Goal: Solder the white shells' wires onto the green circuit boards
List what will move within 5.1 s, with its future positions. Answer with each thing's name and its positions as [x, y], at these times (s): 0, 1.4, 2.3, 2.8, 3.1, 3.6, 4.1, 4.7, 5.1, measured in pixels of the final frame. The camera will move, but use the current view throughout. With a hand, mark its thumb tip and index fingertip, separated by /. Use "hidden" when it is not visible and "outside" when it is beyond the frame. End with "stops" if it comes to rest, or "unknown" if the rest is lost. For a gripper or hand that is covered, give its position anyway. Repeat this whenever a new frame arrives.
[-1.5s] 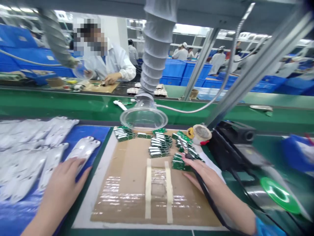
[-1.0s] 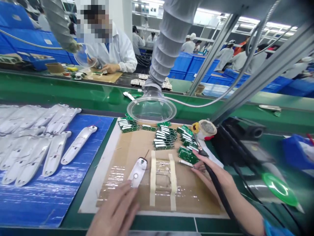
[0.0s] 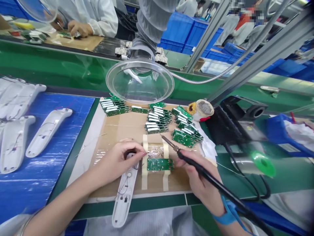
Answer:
black soldering iron: [192, 163] [192, 169] [196, 165] [193, 159] [195, 161] [187, 171] [193, 169] [193, 170] [187, 169]
white plastic shell with wires: [126, 190] [126, 190] [131, 201] [120, 164] [117, 158] stops
left hand: [144, 151]/[144, 158] [147, 156]/[143, 166] [143, 185]/[152, 188] [132, 166]/[142, 163] [137, 160]/[143, 165] [139, 161]/[143, 168] [140, 160]/[143, 167] [138, 161]/[144, 164] [141, 159]/[144, 162]
right hand: [180, 160]/[177, 149] [178, 163]/[173, 163] [193, 158]/[184, 158] [188, 157]/[182, 153] [200, 158]/[186, 158] [180, 166]/[174, 166] [190, 162]/[180, 165] [190, 163]/[180, 166] [179, 164]/[173, 164]

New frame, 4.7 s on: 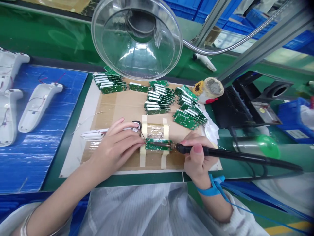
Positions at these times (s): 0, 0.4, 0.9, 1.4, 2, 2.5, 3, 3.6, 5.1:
black soldering iron: [194, 150] [188, 149] [204, 143] [196, 146] [187, 150] [184, 153] [175, 155] [168, 161] [203, 172]
white plastic shell with wires: [109, 133] [108, 132] [106, 133] [109, 135] [106, 135] [105, 136] [117, 135] [149, 176] [160, 174]
left hand: [136, 140]/[143, 144] [139, 139]/[142, 142] [139, 139]/[141, 142] [134, 144]/[145, 142] [137, 142]/[140, 147] [138, 142]/[139, 147] [123, 153]/[127, 143] [142, 164]/[141, 170] [153, 151]/[155, 156]
right hand: [192, 143]/[181, 146] [179, 144]/[173, 144] [213, 137]/[195, 140] unknown

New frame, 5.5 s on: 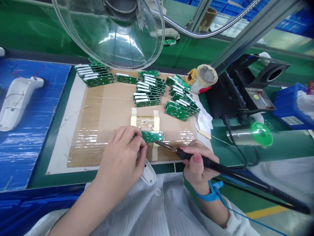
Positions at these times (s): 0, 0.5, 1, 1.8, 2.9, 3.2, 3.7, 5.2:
black soldering iron: [195, 159] [219, 133] [226, 105] [188, 157] [192, 118] [164, 139] [162, 141] [177, 138]
white plastic shell with wires: [17, 102] [17, 102] [17, 102] [17, 102] [17, 102] [40, 105] [127, 159] [109, 169]
green circuit board: [152, 137] [152, 137] [149, 138] outside outside outside outside hidden
green circuit board: hidden hidden hidden [175, 113] [177, 112] [148, 137] stops
left hand: [142, 143]/[144, 148] [133, 163]/[134, 170] [139, 152]/[145, 155] [141, 145]/[143, 150] [16, 56]/[0, 57] [59, 108]/[50, 114] [100, 127]/[107, 124] [133, 131]/[129, 140]
right hand: [189, 153]/[180, 151] [230, 130]/[212, 124] [213, 102]/[216, 93] [179, 150]/[173, 149] [174, 119]/[178, 102] [152, 145]/[145, 127] [150, 143]/[143, 128] [167, 133]/[162, 134]

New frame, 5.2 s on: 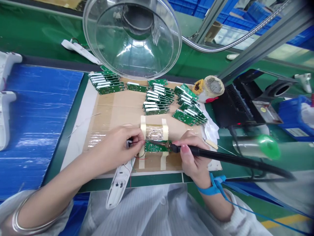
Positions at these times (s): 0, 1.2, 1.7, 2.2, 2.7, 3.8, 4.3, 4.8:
black soldering iron: [189, 150] [196, 151] [198, 150] [193, 139] [187, 152] [192, 152] [186, 153] [223, 138]
white plastic shell with wires: [121, 178] [121, 178] [120, 173] [102, 145] [106, 137] stops
left hand: [143, 140]/[139, 149] [143, 140]/[140, 147] [121, 157]/[137, 147] [126, 158]/[139, 153] [136, 143]/[140, 149] stops
right hand: [177, 144]/[174, 146] [190, 144]/[182, 146] [197, 144]/[186, 145] [182, 136]/[184, 127] [178, 147]/[172, 148] [189, 145]/[179, 147] [177, 148]/[172, 149] unknown

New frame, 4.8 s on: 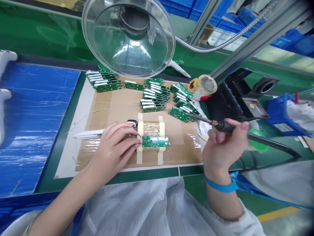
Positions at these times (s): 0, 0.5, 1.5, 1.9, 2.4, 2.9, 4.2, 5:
black soldering iron: [215, 131] [246, 118] [180, 148] [186, 143] [190, 145] [183, 144] [186, 146] [181, 144]

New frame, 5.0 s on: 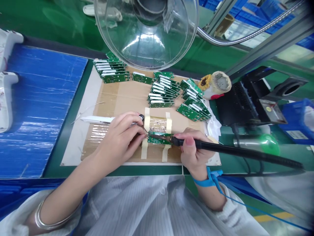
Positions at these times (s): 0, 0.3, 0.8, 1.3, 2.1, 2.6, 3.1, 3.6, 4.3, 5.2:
black soldering iron: [189, 143] [188, 144] [197, 137] [177, 155] [195, 160] [205, 169] [204, 170] [213, 155] [233, 120] [204, 170]
white plastic shell with wires: [110, 120] [110, 120] [110, 120] [152, 160] [155, 164] [153, 167] [153, 166] [150, 171] [143, 169] [153, 167]
right hand: [180, 137]/[175, 138] [180, 138]/[174, 139] [191, 138]/[185, 131] [153, 178]/[165, 139] [176, 160]/[182, 141] [195, 163]/[186, 158] [196, 164]/[187, 159] [218, 149]/[203, 148] [224, 110]/[225, 101] [197, 163]/[187, 159]

